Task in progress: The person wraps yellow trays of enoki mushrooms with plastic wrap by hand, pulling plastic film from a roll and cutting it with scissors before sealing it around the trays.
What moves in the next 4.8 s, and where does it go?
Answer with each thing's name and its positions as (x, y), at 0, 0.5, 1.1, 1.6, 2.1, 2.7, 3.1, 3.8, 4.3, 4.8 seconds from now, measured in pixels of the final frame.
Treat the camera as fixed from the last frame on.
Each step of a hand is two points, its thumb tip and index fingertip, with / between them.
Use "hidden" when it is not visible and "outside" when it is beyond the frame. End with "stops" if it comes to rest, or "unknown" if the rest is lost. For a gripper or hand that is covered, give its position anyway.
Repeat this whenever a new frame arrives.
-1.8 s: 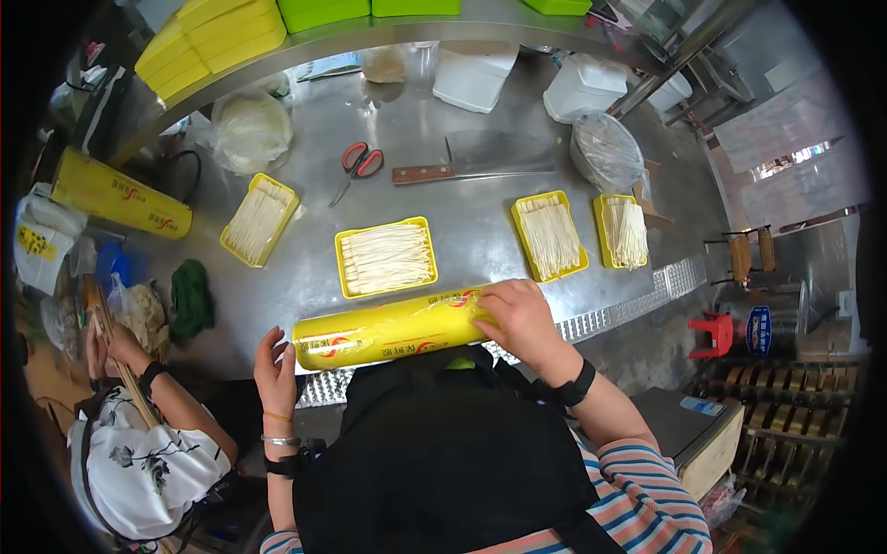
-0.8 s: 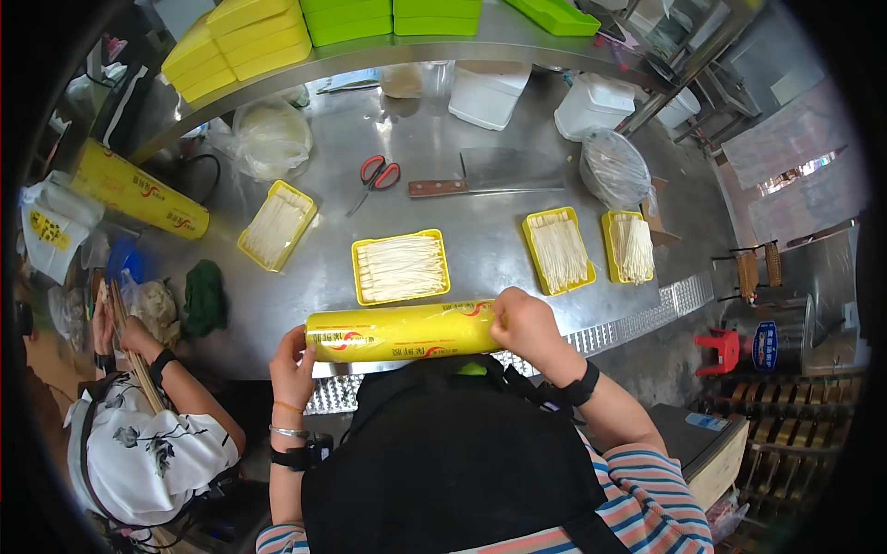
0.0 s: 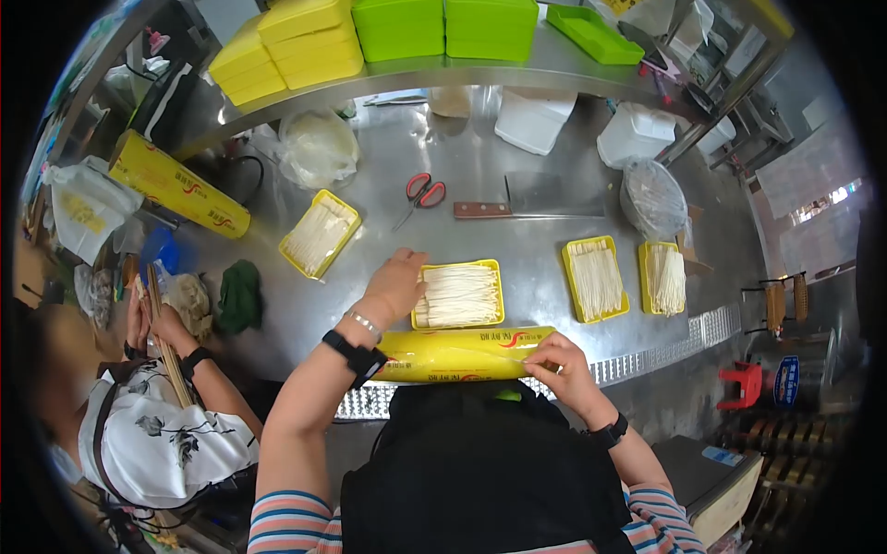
left hand: (423, 282)/(424, 257) (405, 381)/(393, 352) (402, 372)/(399, 363) (394, 360)/(391, 359) (405, 369)/(405, 369) (396, 348)/(391, 347) (405, 360)/(405, 354) (356, 381)/(357, 377) (317, 377)/(320, 376) (392, 238)/(383, 234)
right hand: (529, 367)/(531, 362) (533, 367)/(535, 363) (529, 362)/(532, 358) (530, 359)/(533, 356) (529, 358)/(531, 355) (529, 358)/(531, 355) (532, 353)/(534, 352) (554, 363)/(557, 359) (602, 359)/(606, 351) (517, 221)/(524, 209)

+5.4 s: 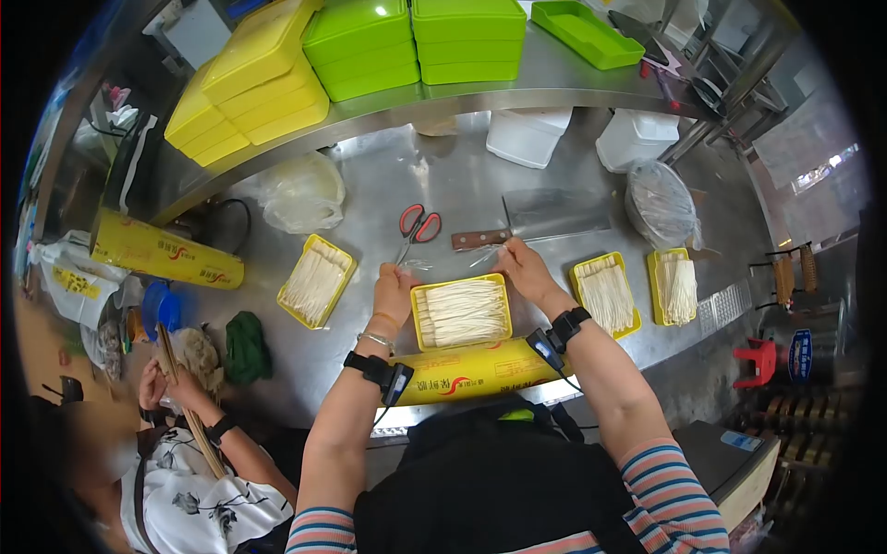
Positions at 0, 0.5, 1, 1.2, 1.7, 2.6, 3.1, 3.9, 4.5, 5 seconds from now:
yellow tray of enoki mushrooms: (462, 313) (462, 313) (463, 320) (463, 323) (463, 321) (479, 376) (468, 421) (454, 434) (465, 429) (476, 418)
left hand: (406, 267)/(399, 270) (406, 273)/(402, 272) (408, 294)/(414, 287) (405, 292)/(416, 298) (419, 294)/(428, 309) (438, 368)/(449, 363) (412, 345)/(418, 337) (474, 426)/(491, 406) (471, 431)/(487, 408) (460, 417)/(482, 399)
right hand: (497, 250)/(501, 251) (498, 257)/(499, 255) (496, 277)/(486, 279) (494, 278)/(485, 280) (495, 280)/(491, 290) (520, 335)/(507, 346) (521, 387)/(512, 401) (545, 403)/(545, 389) (579, 345)/(561, 368) (559, 351)/(558, 360)

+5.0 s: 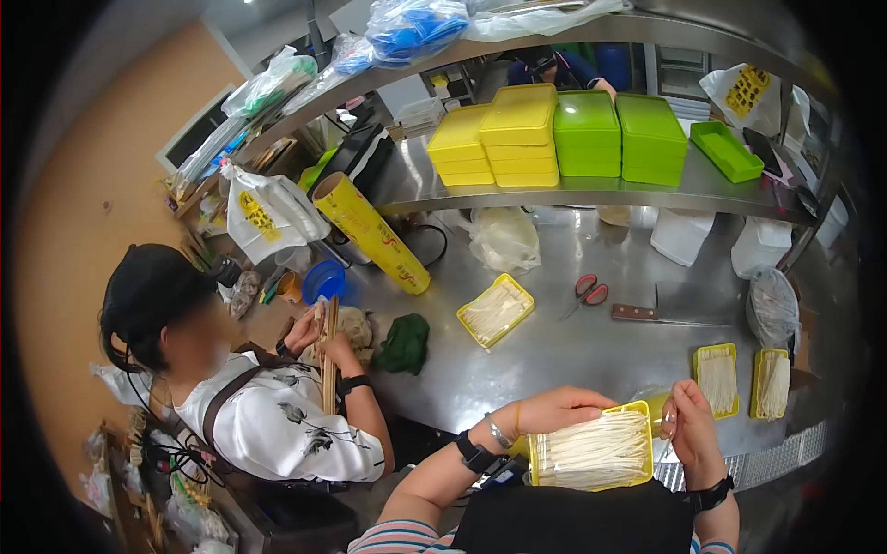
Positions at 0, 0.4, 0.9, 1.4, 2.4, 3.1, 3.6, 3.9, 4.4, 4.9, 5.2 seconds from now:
left hand: (600, 412)/(616, 408) (600, 413)/(614, 409) (595, 409)/(611, 404) (597, 410)/(612, 403) (595, 413)/(606, 390) (611, 422)/(630, 403) (607, 405)/(618, 384) (534, 417)/(537, 399) (521, 390)/(523, 387) (535, 399)/(548, 397) (541, 401)/(549, 400)
right hand: (678, 384)/(676, 391) (672, 383)/(673, 388) (687, 389)/(660, 401) (684, 398)/(673, 410) (600, 423)/(586, 420) (659, 398)/(645, 409) (614, 426)/(608, 425) (631, 414)/(623, 414) (621, 417)/(618, 416) (620, 416)/(617, 415) (617, 413)/(613, 409)

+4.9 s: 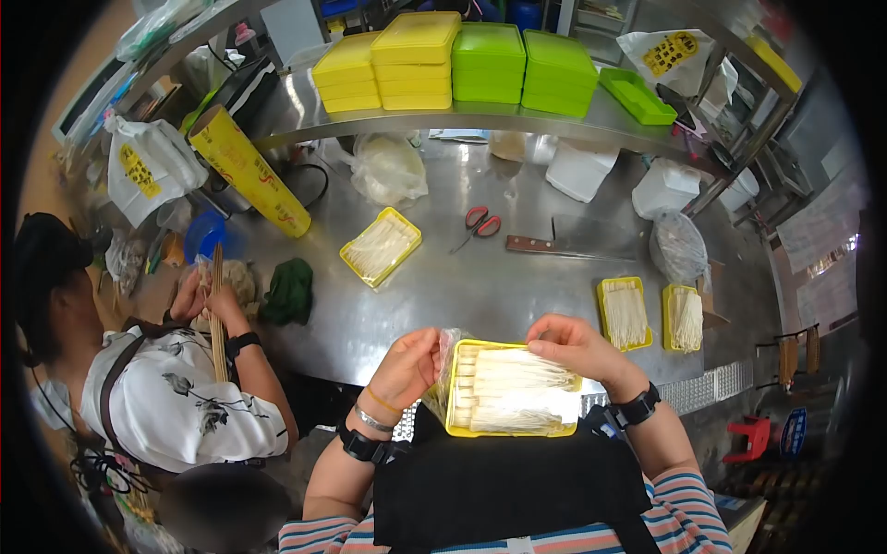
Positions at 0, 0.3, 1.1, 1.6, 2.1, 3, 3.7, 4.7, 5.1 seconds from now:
left hand: (434, 333)/(448, 331) (442, 336)/(450, 334) (428, 321)/(437, 328) (440, 312)/(443, 333) (447, 310)/(444, 329) (441, 338)/(444, 336) (422, 335)/(431, 344) (421, 328)/(425, 313) (438, 337)/(441, 327)

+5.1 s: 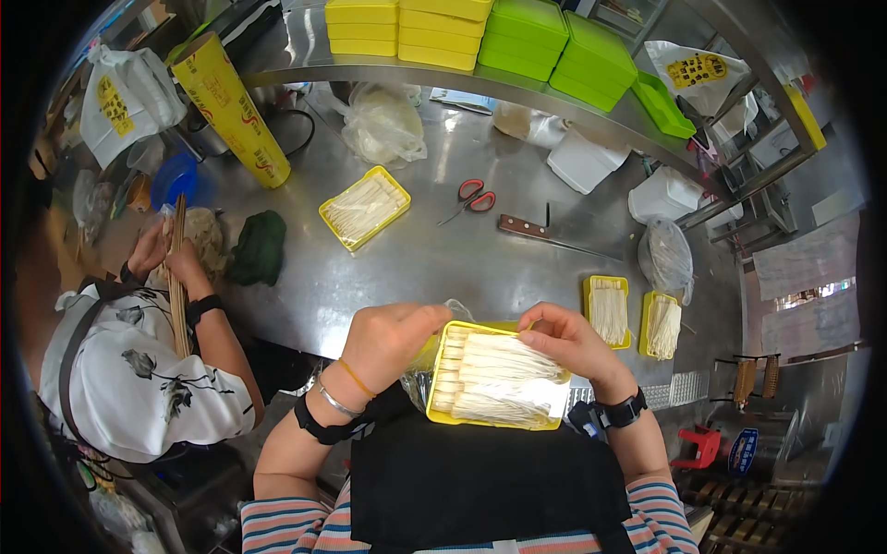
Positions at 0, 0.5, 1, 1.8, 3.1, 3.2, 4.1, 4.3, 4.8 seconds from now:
left hand: (434, 323)/(440, 312) (442, 306)/(434, 319) (444, 314)/(438, 314) (434, 293)/(453, 296) (437, 305)/(438, 307) (432, 306)/(435, 306) (428, 296)/(445, 296) (427, 299)/(444, 296) (428, 305)/(445, 302)

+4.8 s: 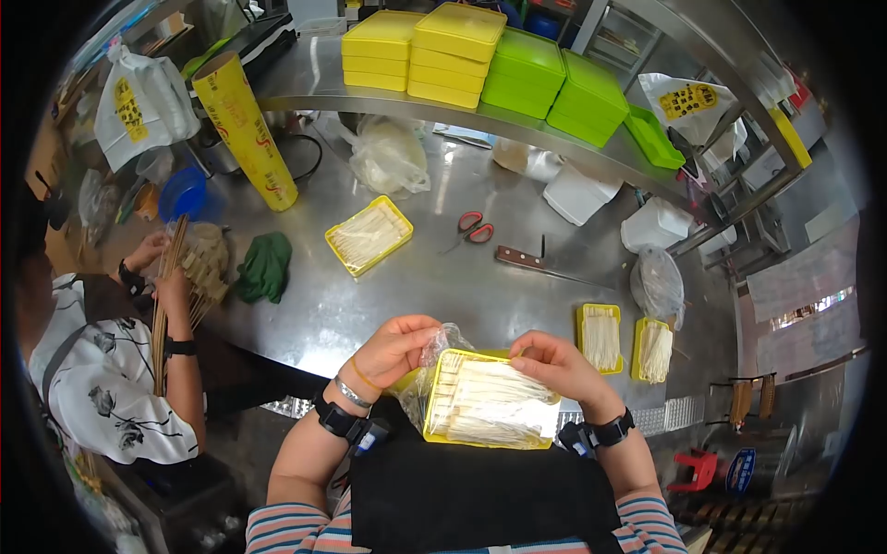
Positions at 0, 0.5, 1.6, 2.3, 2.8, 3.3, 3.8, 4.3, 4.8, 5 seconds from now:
left hand: (428, 328)/(444, 326) (434, 335)/(447, 331) (422, 313)/(428, 308) (398, 305)/(396, 303) (385, 308)/(393, 302) (393, 347)/(403, 354) (387, 338)/(392, 353) (397, 315)/(402, 330) (447, 332)/(446, 339) (479, 353)/(481, 356)

